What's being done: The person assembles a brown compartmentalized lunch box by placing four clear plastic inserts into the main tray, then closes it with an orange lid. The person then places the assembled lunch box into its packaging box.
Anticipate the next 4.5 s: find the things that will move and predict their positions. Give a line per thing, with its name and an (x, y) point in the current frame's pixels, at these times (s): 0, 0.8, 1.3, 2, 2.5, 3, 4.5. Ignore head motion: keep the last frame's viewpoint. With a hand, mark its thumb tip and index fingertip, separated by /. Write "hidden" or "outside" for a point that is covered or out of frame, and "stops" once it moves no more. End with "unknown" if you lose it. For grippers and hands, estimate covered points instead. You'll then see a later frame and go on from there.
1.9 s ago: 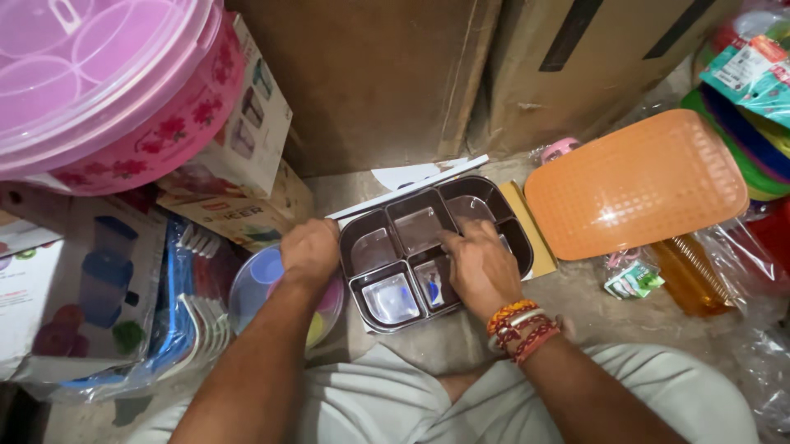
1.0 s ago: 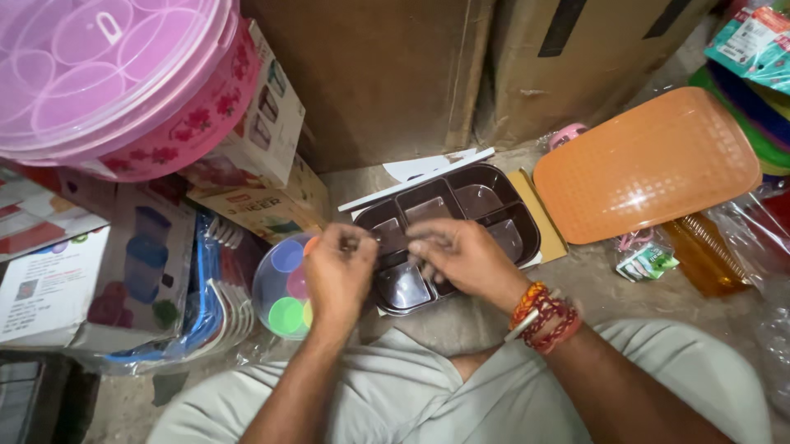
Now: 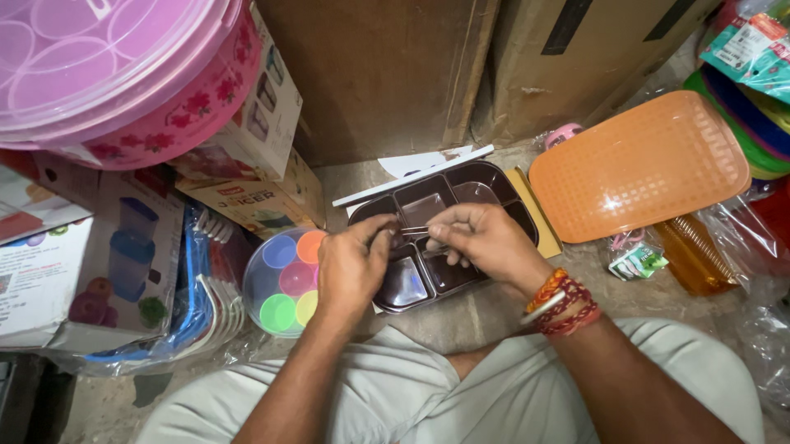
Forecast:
brown compartment lunch box tray: (442, 234) (442, 234) (437, 234) (434, 232) (434, 232) (434, 232) (436, 251)
orange lid: (638, 166) (638, 166) (638, 166) (638, 166) (636, 167) (617, 155) (436, 244)
small dark spoon: (413, 231) (436, 200) (433, 210) (428, 214) (425, 215) (425, 215) hidden
left hand: (385, 232)/(389, 216) (367, 214)/(361, 209) (363, 240)/(329, 220) (352, 234)/(340, 216) (354, 233)/(343, 215) (355, 234)/(342, 216) (346, 226)/(351, 227)
right hand: (438, 231)/(431, 234) (464, 199)/(448, 204) (452, 207)/(445, 208) (454, 206)/(446, 197) (623, 192)/(627, 180) (620, 168)/(638, 165) (518, 225)/(532, 208)

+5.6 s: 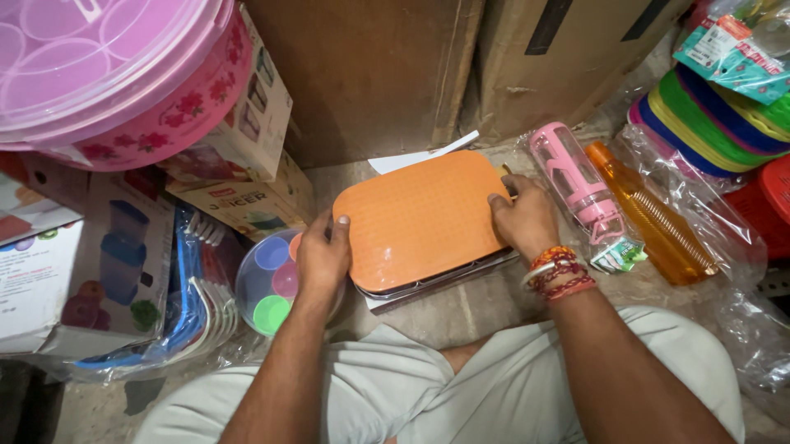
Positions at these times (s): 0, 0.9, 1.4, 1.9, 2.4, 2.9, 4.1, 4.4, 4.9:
orange lid: (426, 221) (423, 229) (424, 218) (425, 219) (426, 221) (419, 219) (419, 223) (420, 226) (439, 234)
left hand: (345, 216)/(330, 206) (393, 275)/(366, 243) (386, 268)/(350, 223) (390, 277)/(354, 228) (390, 281)/(355, 238) (358, 226)/(329, 203) (334, 198)/(332, 206) (354, 210)/(332, 215) (356, 203)/(366, 198)
right hand: (493, 195)/(507, 178) (478, 226)/(499, 197) (489, 235)/(513, 236) (496, 232)/(501, 236) (494, 238)/(502, 236) (482, 200)/(502, 178) (434, 210)/(453, 169) (450, 192)/(480, 168) (383, 256)/(389, 197)

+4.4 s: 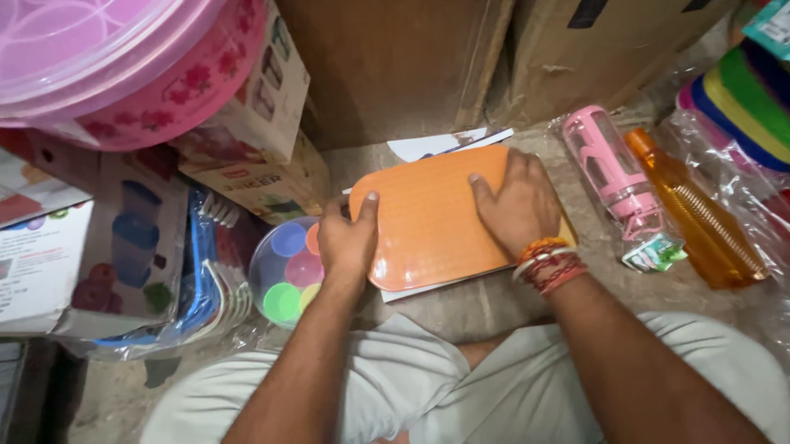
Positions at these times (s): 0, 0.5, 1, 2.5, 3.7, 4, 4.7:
brown compartment lunch box tray: (442, 224) (459, 236) (458, 241) (463, 200) (451, 224) (460, 218) (454, 224)
orange lid: (442, 217) (459, 228) (458, 228) (459, 163) hidden hidden hidden
left hand: (372, 195)/(349, 201) (375, 190)/(385, 184) (353, 190)/(382, 192) (415, 245)/(374, 186) (368, 198)/(381, 192) (360, 205)/(370, 214) (350, 204)/(378, 213)
right hand: (475, 180)/(510, 155) (401, 247)/(410, 184) (520, 159)/(515, 158) (532, 147)/(548, 141) (485, 179)/(530, 134) (373, 305)/(386, 222) (389, 235)/(420, 177)

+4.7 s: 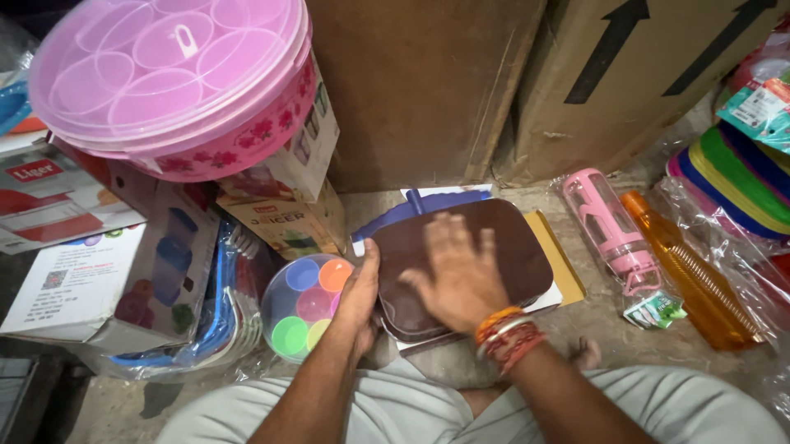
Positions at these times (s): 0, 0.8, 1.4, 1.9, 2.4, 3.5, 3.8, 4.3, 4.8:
brown compartment lunch box tray: (462, 268) (462, 270) (459, 268) (474, 225) (503, 254) (477, 206) hidden hidden hidden
orange lid: hidden hidden hidden (463, 192) (530, 204) (526, 140) (513, 112) (482, 109) (519, 89)
white printed packaging box: (463, 265) (463, 265) (463, 265) (463, 265) (463, 265) (424, 263) (407, 244) (426, 238) (429, 257)
left hand: (367, 243)/(390, 253) (374, 242)/(396, 262) (384, 250)/(400, 257) (443, 282)/(412, 233) (444, 269)/(399, 253) (557, 197)/(558, 174) (525, 187)/(518, 165) (500, 246)/(489, 231) (397, 226)/(388, 192)
right hand: (401, 274)/(433, 222) (427, 254)/(471, 211) (451, 316)/(451, 251) (587, 186)/(551, 206) (606, 190)/(587, 183) (642, 126)/(599, 103) (655, 71)/(609, 43) (621, 63)/(594, 49) (676, 22)/outside

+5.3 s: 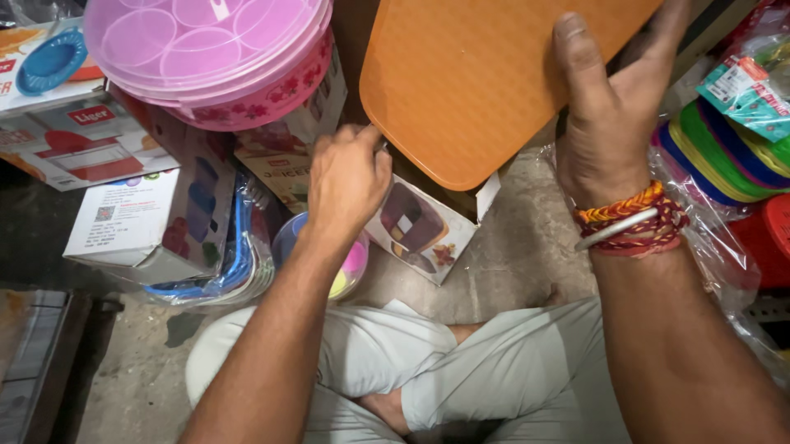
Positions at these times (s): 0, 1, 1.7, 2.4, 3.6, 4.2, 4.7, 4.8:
brown compartment lunch box tray: hidden hidden hidden hidden (619, 120) (533, 126) (533, 127) hidden
orange lid: (494, 68) (533, 62) (533, 46) (553, 48) (558, 143) (505, 130) (518, 109) (510, 109)
white printed packaging box: (422, 216) (432, 218) (450, 197) (457, 196) (446, 164) (437, 163) (435, 170) (432, 170)
left hand: (379, 151)/(380, 129) (363, 242)/(353, 219) (439, 198)/(438, 190) (456, 173)/(423, 111) (466, 147)/(433, 150) (454, 143)/(438, 134) (461, 171)/(431, 142) (457, 173)/(422, 164)
right hand: (565, 33)/outside (661, 20)/outside (613, 44)/outside (638, 25)/outside (573, 147)/(654, 133) (503, 178)/(569, 143) (469, 139)/(505, 113) (470, 146)/(495, 125)

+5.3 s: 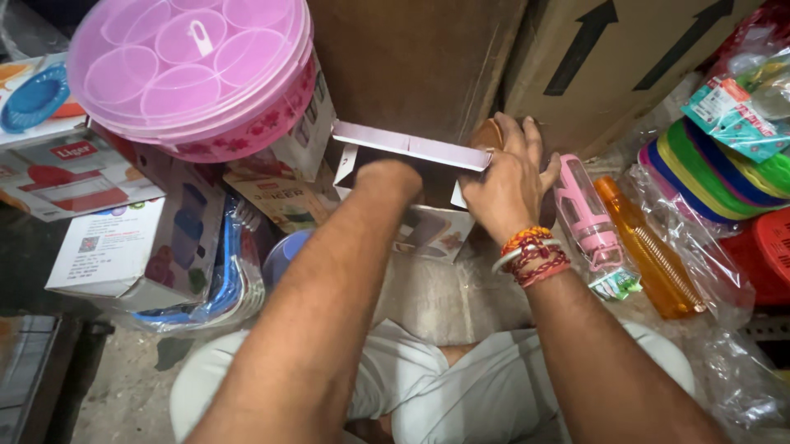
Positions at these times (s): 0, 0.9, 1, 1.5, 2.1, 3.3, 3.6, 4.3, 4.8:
brown compartment lunch box tray: hidden hidden hidden (548, 159) (639, 100) (567, 139) (560, 137) (602, 134) (446, 235)
orange lid: (489, 136) (496, 133) (505, 131) (507, 183) (581, 164) (515, 201) (504, 201) (524, 193) (458, 269)
white printed packaging box: (410, 200) (411, 207) (415, 200) (420, 175) stops
thin translucent plastic bag: hidden (435, 163) (398, 169) (424, 122) (400, 99) (372, 258) (370, 261) (373, 191) (378, 188)
left hand: (415, 194)/(407, 191) (418, 147)/(411, 149) (379, 173)/(382, 185) (432, 165)/(431, 176) (374, 86)/(387, 92) (337, 282)/(324, 226) (326, 250)/(320, 257) (352, 180)/(357, 153) (376, 136)/(376, 136)
right hand: (463, 175)/(472, 161) (462, 165)/(487, 139) (459, 156)/(497, 130) (515, 158)/(569, 113) (591, 139)/(639, 35) (528, 169)/(548, 104) (518, 170)/(538, 103) (546, 167)/(569, 91) (449, 273)/(398, 178)

